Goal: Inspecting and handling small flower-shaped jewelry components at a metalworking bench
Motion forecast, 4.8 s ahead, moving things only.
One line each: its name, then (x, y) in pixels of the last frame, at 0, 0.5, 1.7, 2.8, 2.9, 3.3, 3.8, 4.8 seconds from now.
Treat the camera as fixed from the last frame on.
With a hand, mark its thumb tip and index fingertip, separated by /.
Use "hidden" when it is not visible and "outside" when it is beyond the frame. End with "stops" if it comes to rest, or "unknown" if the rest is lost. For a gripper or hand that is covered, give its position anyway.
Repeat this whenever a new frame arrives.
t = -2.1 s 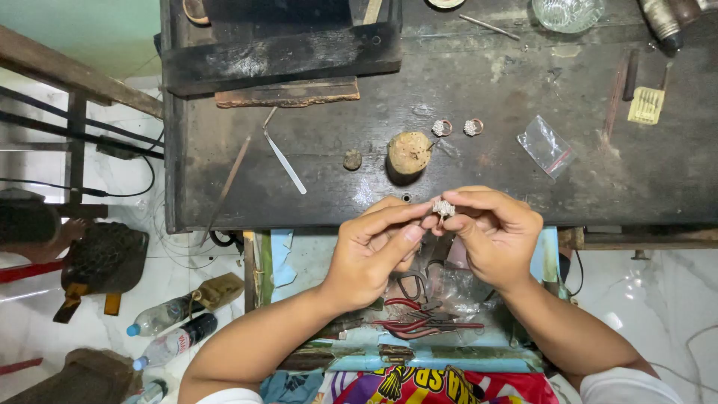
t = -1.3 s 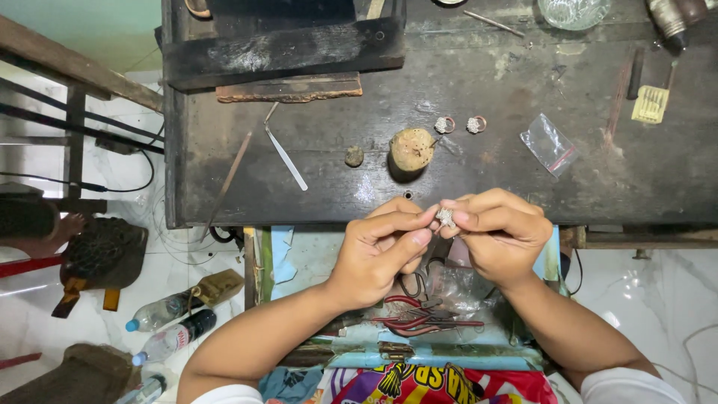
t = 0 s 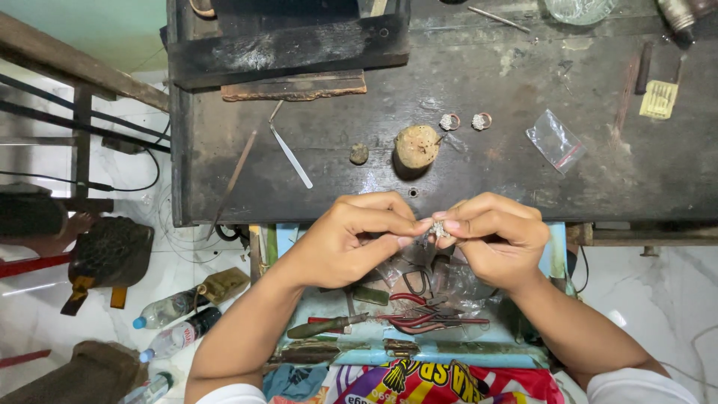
flower-shaped jeweled ring: (440, 229) (443, 210) (449, 193) (454, 194) (454, 194) (449, 197) (456, 197) (451, 204)
left hand: (412, 237)/(423, 240) (347, 176)/(361, 163) (344, 193)/(356, 185) (354, 190)/(360, 187) (355, 189)/(360, 186) (356, 186)/(365, 182) (425, 201)/(442, 188) (423, 211)/(440, 198)
right hand: (438, 225)/(447, 234) (440, 218)/(450, 205) (447, 213)/(455, 185) (451, 208)/(461, 186) (451, 208)/(462, 186) (447, 209)/(455, 189) (455, 208)/(469, 187) (446, 218)/(461, 199)

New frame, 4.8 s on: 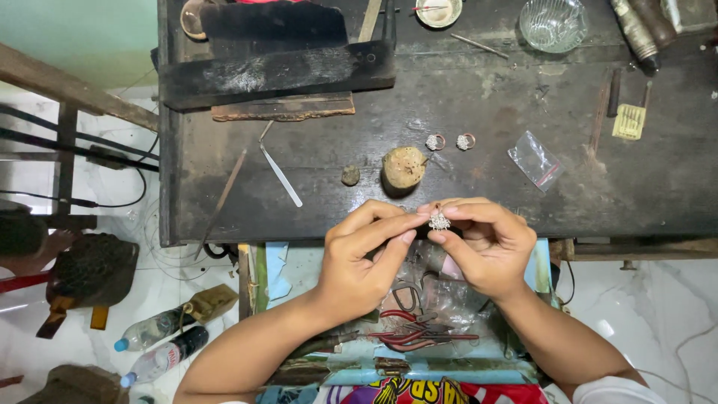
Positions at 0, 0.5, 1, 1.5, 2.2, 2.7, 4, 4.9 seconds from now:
left hand: (411, 227)/(427, 215) (407, 227)/(424, 218) (410, 231)/(426, 224) (410, 232)/(425, 224) (414, 233)/(427, 223) (412, 227)/(424, 209) (420, 235)/(434, 229) (416, 234)/(430, 230)
right hand: (434, 234)/(448, 215) (428, 233)/(443, 218) (431, 233)/(447, 222) (430, 234)/(445, 223) (429, 237)/(443, 222) (438, 232)/(447, 210) (435, 237)/(445, 225) (432, 242)/(443, 233)

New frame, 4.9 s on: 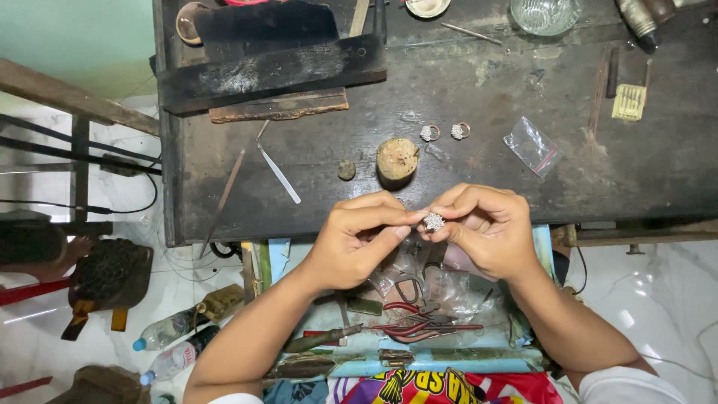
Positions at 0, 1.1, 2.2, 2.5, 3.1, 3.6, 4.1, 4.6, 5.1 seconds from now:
left hand: (408, 225)/(421, 220) (390, 231)/(411, 233) (333, 175)/(347, 167) (327, 181)/(341, 170) (322, 179)/(340, 174) (336, 207)/(345, 197) (337, 203)/(347, 196) stops
right hand: (426, 233)/(438, 223) (421, 236)/(431, 226) (436, 223)/(441, 200) (436, 221)/(443, 197) (430, 223)/(437, 201) stops

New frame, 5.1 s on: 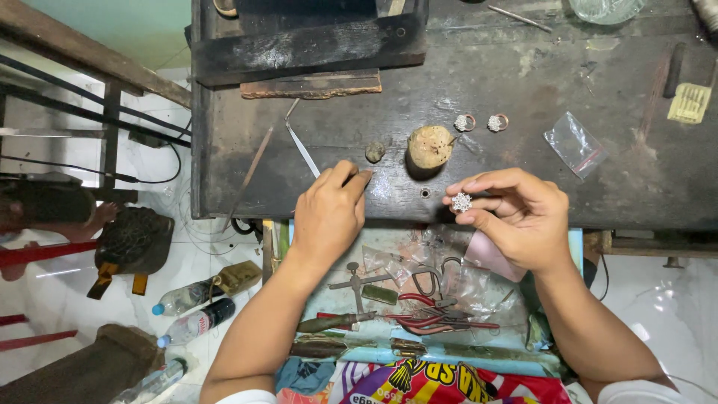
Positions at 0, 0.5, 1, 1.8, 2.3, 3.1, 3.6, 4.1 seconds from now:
left hand: (360, 184)/(371, 178) (359, 184)/(371, 175) (361, 183)/(369, 176) (429, 211)/(443, 197) (428, 217)/(444, 203) (429, 219)/(448, 207) (425, 222)/(444, 210) (417, 218)/(439, 210)
right hand: (457, 214)/(468, 189) (460, 214)/(468, 190) (454, 215)/(461, 191) (457, 214)/(468, 195) (450, 224)/(467, 203) (447, 220)/(466, 205) (444, 218)/(464, 204) (442, 219)/(455, 202)

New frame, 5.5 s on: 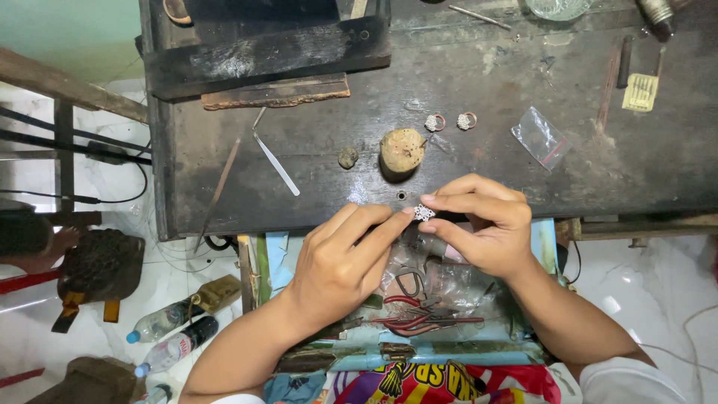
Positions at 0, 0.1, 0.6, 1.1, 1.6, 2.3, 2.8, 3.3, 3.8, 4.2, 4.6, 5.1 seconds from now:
flower-shaped jeweled ring: (423, 212) (424, 212) (424, 211) (424, 210) (424, 208) (425, 209) (427, 204) (440, 194) (439, 202) (430, 213) stops
left hand: (390, 231)/(411, 217) (389, 233)/(410, 218) (390, 233)/(411, 216) (392, 233)/(411, 215) (394, 237)/(412, 215) (392, 239)/(411, 213) (382, 222)/(400, 209) (328, 176)/(343, 164) (331, 171)/(352, 156) (394, 232)/(416, 226) stops
right hand: (423, 220)/(427, 204) (422, 219)/(426, 204) (422, 218)/(426, 201) (420, 220)/(424, 203) (420, 216)/(425, 202) (419, 216)/(425, 204) (421, 211)/(426, 197) (437, 205)/(445, 185) (439, 211)/(446, 191) (425, 222)/(433, 209) stops

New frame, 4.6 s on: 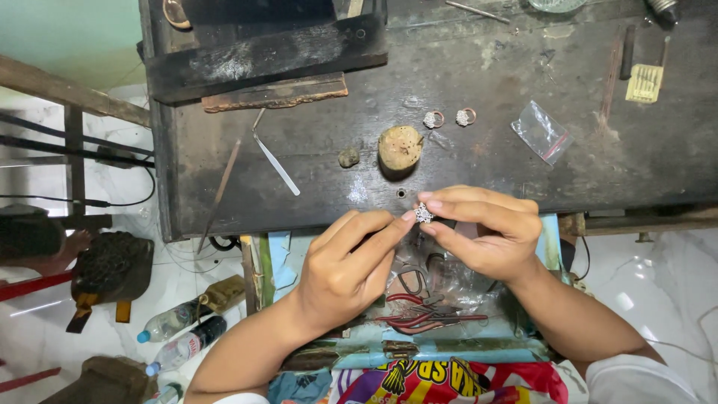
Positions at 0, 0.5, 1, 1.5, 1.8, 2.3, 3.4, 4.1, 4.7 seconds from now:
left hand: (391, 229)/(411, 226) (387, 229)/(408, 224) (386, 229)/(408, 221) (388, 229)/(407, 223) (387, 229)/(406, 223) (387, 229)/(406, 221) (389, 238)/(404, 220) (382, 248)/(404, 224) (384, 242)/(407, 227)

